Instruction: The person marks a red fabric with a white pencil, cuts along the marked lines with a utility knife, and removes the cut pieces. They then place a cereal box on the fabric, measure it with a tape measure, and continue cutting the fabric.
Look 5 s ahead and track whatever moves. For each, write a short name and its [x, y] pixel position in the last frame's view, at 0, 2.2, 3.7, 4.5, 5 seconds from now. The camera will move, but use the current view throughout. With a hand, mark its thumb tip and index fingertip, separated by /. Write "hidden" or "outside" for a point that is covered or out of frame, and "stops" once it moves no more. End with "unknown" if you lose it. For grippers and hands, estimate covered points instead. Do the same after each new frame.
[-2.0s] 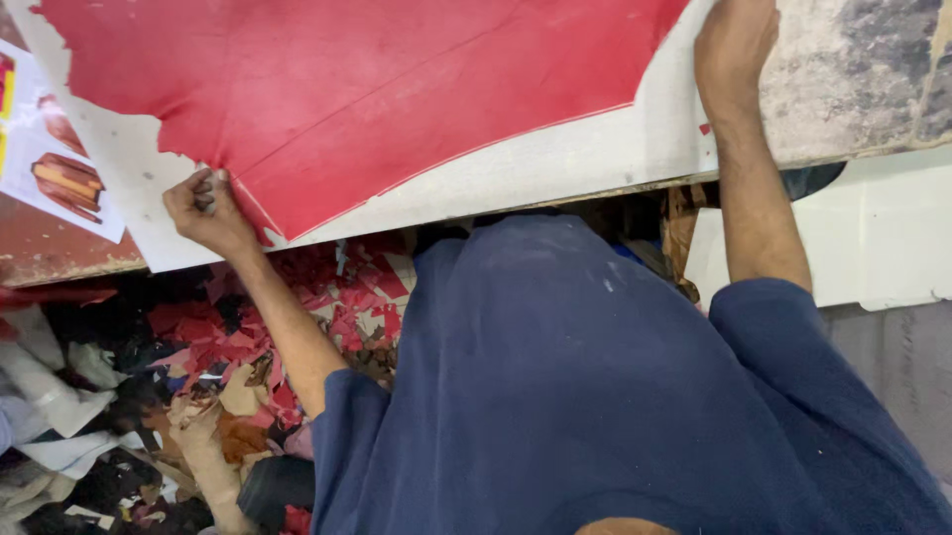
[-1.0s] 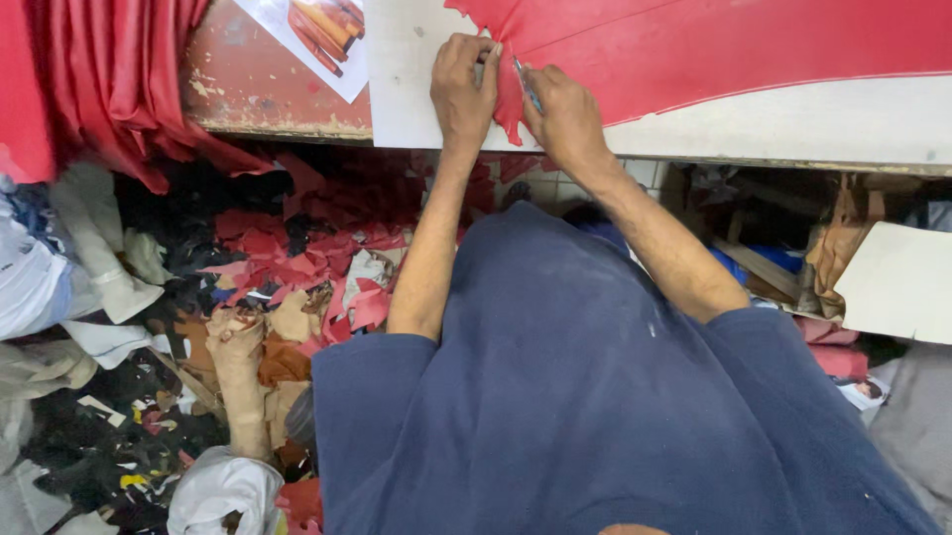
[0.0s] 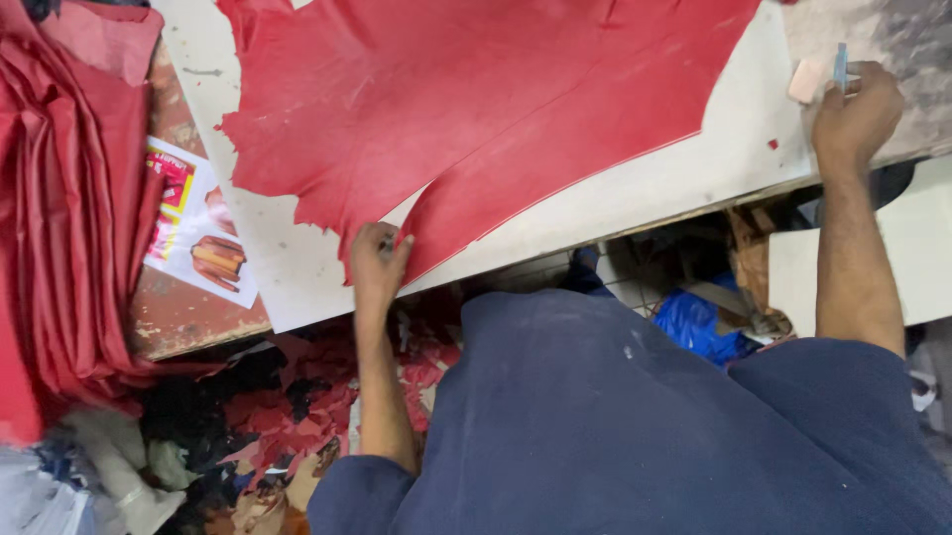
large red leather hide: [431, 67] [484, 60] [479, 154] [399, 162] [465, 133]
blue utility knife: [840, 70] [878, 46] stops
left hand: [406, 238]/[393, 237] [282, 143]/[263, 166] [322, 250]/[314, 260] [313, 265]/[313, 279] [419, 226]/[411, 174]
right hand: [835, 91]/[845, 73] outside [799, 146]/[811, 115] [432, 190]/[473, 137] [339, 311]/[307, 255]

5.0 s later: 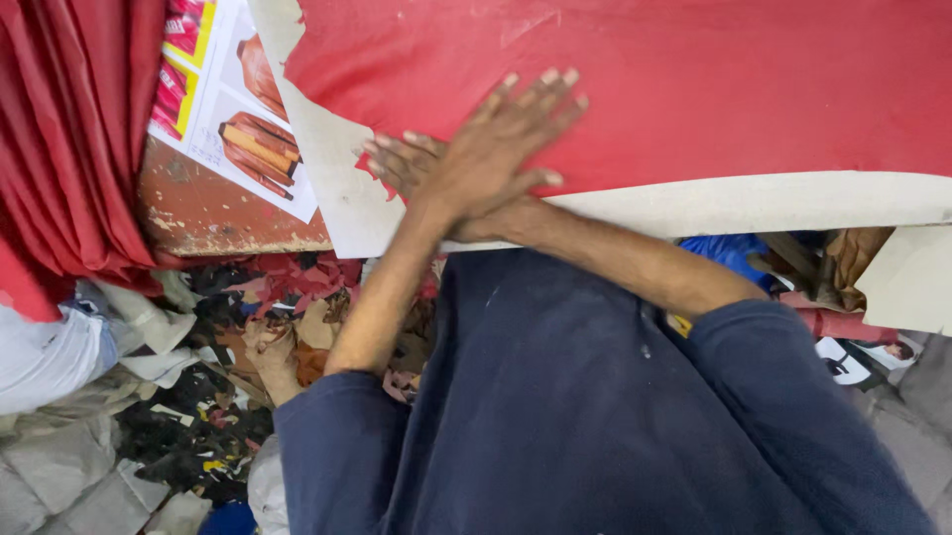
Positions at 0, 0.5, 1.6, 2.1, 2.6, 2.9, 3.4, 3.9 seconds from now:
left hand: [549, 161]/[560, 80] outside outside [741, 213]/[773, 167] [763, 130]/[732, 94] [695, 100]/[663, 78] outside outside
right hand: [412, 235]/[379, 155] [467, 3]/outside outside unknown

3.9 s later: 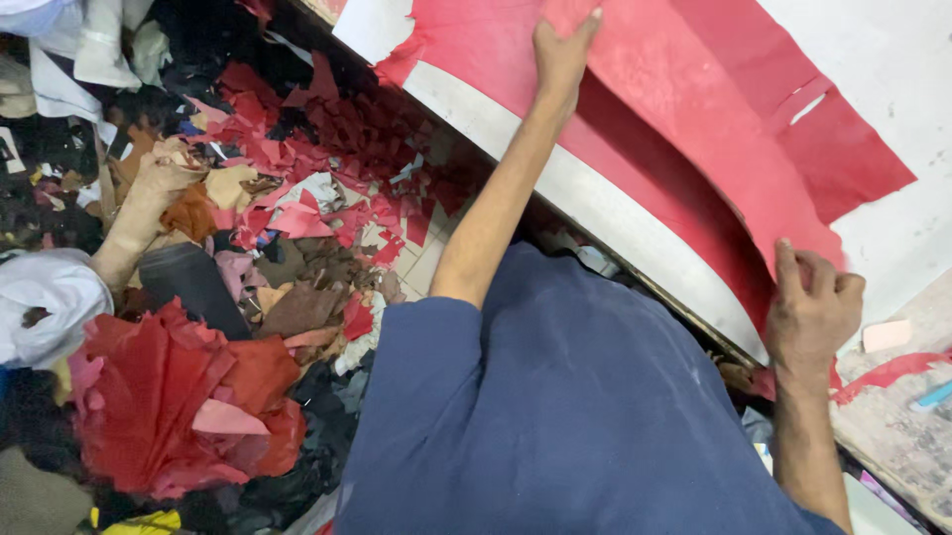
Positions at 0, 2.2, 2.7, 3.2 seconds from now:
long red leather piece: [699, 119] [714, 297] stops
left hand: [594, 9]/[566, 4] [499, 150]/[532, 55] [469, 156]/[460, 62] [409, 251]/[423, 234]
right hand: [806, 287]/[789, 257] [672, 320]/[734, 312] [671, 323]/[729, 313] [660, 282]/[714, 272]

